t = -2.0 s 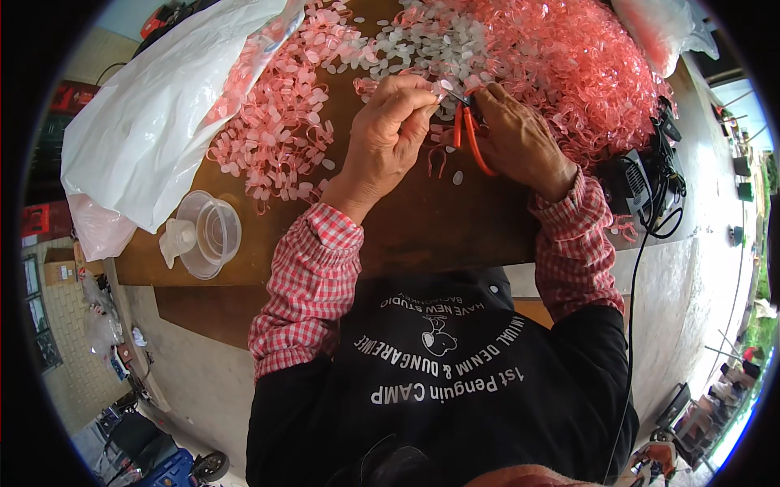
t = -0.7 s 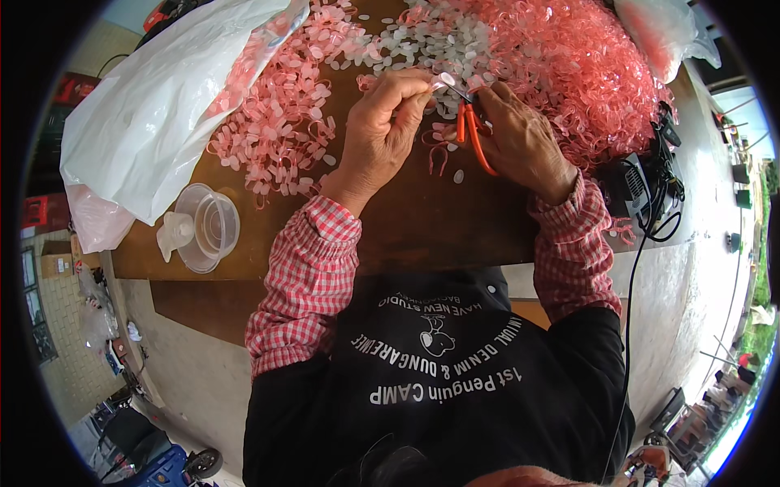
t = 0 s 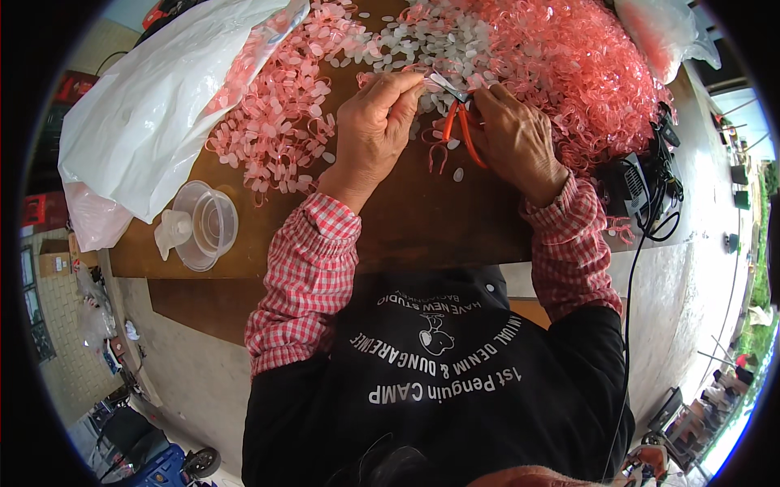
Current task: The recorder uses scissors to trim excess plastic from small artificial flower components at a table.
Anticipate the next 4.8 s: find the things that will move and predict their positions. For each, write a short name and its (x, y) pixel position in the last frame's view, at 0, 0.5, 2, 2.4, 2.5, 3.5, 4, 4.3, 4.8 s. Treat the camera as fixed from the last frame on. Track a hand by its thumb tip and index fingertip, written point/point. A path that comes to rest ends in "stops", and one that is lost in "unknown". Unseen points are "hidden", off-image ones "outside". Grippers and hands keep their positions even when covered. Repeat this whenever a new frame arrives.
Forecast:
orange-handled scissors: (462, 114) (496, 91) (463, 102) (458, 104) (469, 94) (455, 113) stops
left hand: (419, 89)/(422, 76) (416, 89)/(419, 79) (447, 119)/(437, 115) (450, 123)/(434, 119) (447, 122)/(432, 117) (407, 84)/(416, 83) (420, 91)/(425, 94) stops
right hand: (463, 121)/(482, 108) (467, 103)/(467, 88) (454, 111)/(463, 95) (457, 111)/(466, 97) (450, 109)/(460, 97) (456, 124)/(466, 91) (454, 119)/(465, 99) (454, 119)/(468, 111) (456, 115)/(472, 108)

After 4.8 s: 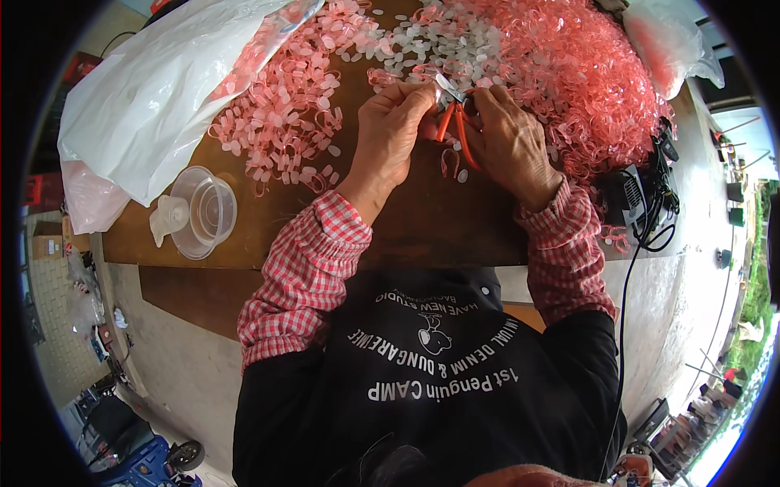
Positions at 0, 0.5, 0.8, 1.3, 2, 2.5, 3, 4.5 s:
orange-handled scissors: (459, 116) (486, 100) (480, 102) (499, 97) (474, 102) (464, 104) (465, 108) (460, 120)
small pink plastic piece: hidden hidden hidden hidden (399, 57) (428, 65) (432, 76) (431, 75)
left hand: (429, 86)/(433, 93) (439, 99)/(440, 94) (462, 119)/(461, 109) (351, 91)/(341, 77) (376, 57)/(391, 56) (417, 75)/(422, 67) (412, 77)/(432, 74) (424, 85)/(432, 80)
right hand: (464, 117)/(480, 111) (454, 115)/(452, 101) (468, 102)/(471, 102) (499, 98)/(518, 97) (472, 112)/(483, 91) (451, 131)/(469, 84) (457, 128)/(475, 84) (452, 131)/(464, 126)

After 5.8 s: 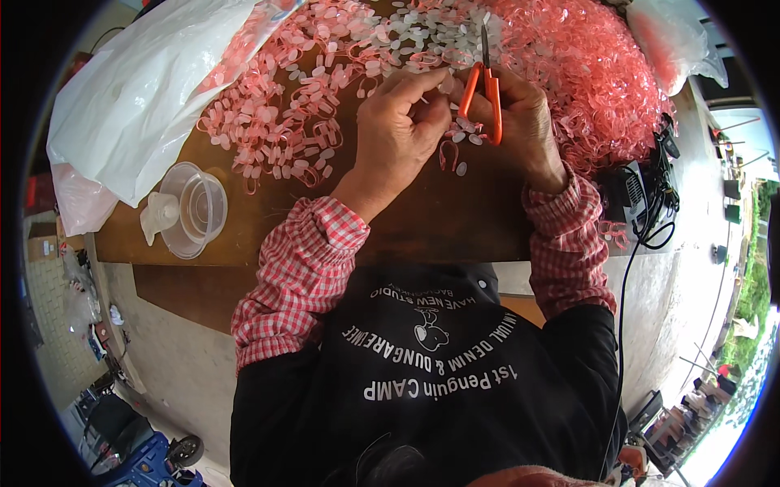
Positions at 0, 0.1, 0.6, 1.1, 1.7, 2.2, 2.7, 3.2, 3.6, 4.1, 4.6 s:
orange-handled scissors: (484, 83) (482, 85) (472, 99) (518, 82) (454, 109) (468, 106) (492, 84) (487, 80) (530, 72) (495, 84) (475, 94)
small pink plastic piece: hidden hidden hidden (443, 75) (434, 71) (430, 70) (458, 84) (454, 82) (450, 80) hidden hidden
left hand: (439, 99)/(441, 76) (443, 105)/(445, 84) (454, 108)/(453, 107) (451, 96)/(451, 99) (446, 94)/(435, 92) (435, 87)/(425, 88) (447, 97)/(446, 98) (450, 99)/(439, 108) (442, 92)/(439, 97) (382, 69)/(378, 62) (369, 64)/(369, 54)
right hand: (457, 94)/(458, 81) (457, 99)/(459, 82) (461, 105)/(463, 79) (496, 82)/(504, 77) (451, 116)/(468, 87) (465, 107)/(475, 107) (463, 100)/(462, 81) (469, 91)/(473, 83) (494, 78)/(489, 70) (496, 91)/(513, 81) (477, 100)/(499, 93)

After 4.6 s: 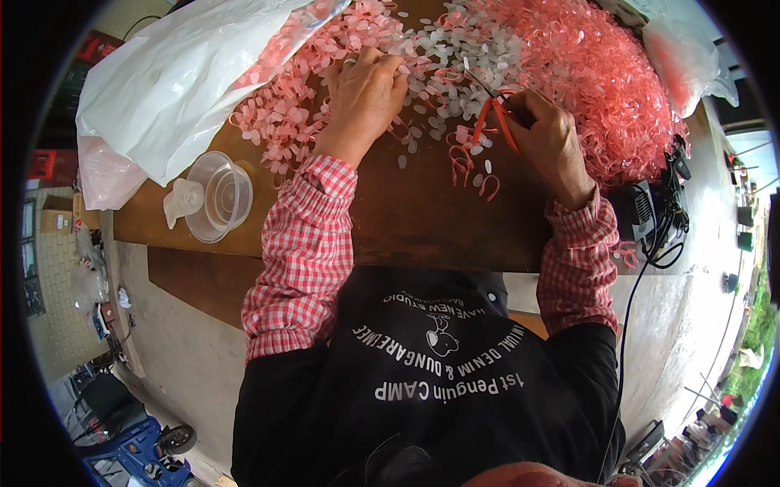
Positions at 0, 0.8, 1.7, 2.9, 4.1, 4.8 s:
orange-handled scissors: (495, 110) (502, 104) (500, 103) (483, 117) (559, 86) (490, 108)
left hand: (397, 76)/(397, 66) (456, 89)/(460, 77) (457, 101)/(459, 99) (459, 99)/(455, 91) (442, 78)/(442, 86) (445, 80)/(455, 76)
right hand: (496, 115)/(517, 109) (493, 113)/(501, 105) (485, 122)/(506, 91) (478, 129)/(500, 103) (539, 89)/(554, 92) (474, 132)/(503, 91)

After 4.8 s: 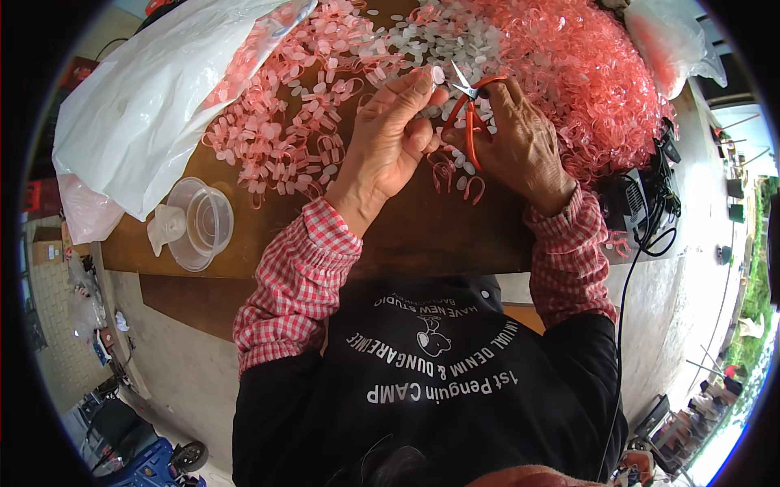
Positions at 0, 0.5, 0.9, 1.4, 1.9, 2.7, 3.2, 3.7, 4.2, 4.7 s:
orange-handled scissors: (470, 107) (463, 112) (464, 114) (465, 114) (482, 99) (525, 77) (543, 73) (536, 81) (498, 97) (471, 115)
small pink plastic piece: (436, 75) (443, 78) (442, 77) (441, 81) (449, 96) hidden hidden hidden hidden hidden
small pink plastic piece: hidden hidden hidden hidden hidden hidden hidden (462, 97) (461, 98) (440, 76)
left hand: (420, 82)/(431, 76) (430, 85)/(435, 87) (429, 87)/(428, 83) (426, 91)/(429, 87) (448, 114)/(448, 91) (423, 137)/(415, 107) (446, 115)/(448, 105) (456, 111)/(457, 101) (458, 111)/(461, 93) (423, 86)/(439, 67)
right hand: (455, 133)/(482, 88) (462, 122)/(476, 92) (465, 122)/(484, 119) (470, 116)/(481, 100) (464, 118)/(466, 105) (516, 85)/(535, 86) (531, 74)/(539, 76) (521, 81)/(523, 81) (474, 108)/(470, 95) (458, 137)/(479, 94)

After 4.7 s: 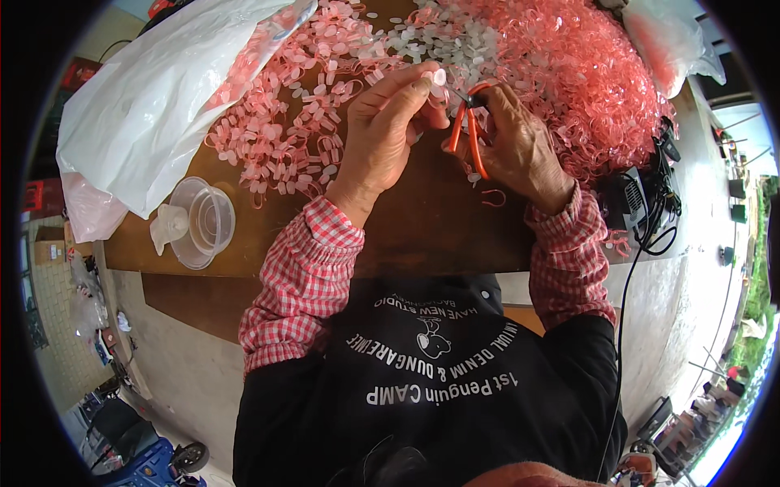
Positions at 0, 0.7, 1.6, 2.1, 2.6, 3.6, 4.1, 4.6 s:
orange-handled scissors: (469, 114) (471, 115) (495, 96) (531, 82) (467, 114) (458, 115) (455, 120) (462, 114)
small pink plastic piece: (438, 77) (449, 81) (461, 95) hidden hidden hidden hidden hidden
small pink plastic piece: hidden hidden hidden (452, 94) (438, 83) (433, 90) (431, 92) (441, 81)
left hand: (421, 86)/(436, 67) (438, 90)/(449, 72) (454, 115)/(462, 86) (452, 115)/(451, 85) (442, 105)/(433, 64) (435, 110)/(417, 50) (432, 113)/(415, 48) (441, 105)/(429, 82)
right hand: (456, 136)/(476, 94) (459, 134)/(483, 99) (467, 111)/(472, 89) (507, 89)/(504, 91) (470, 130)/(480, 98) (463, 125)/(478, 106) (462, 130)/(478, 114) (463, 122)/(479, 108)

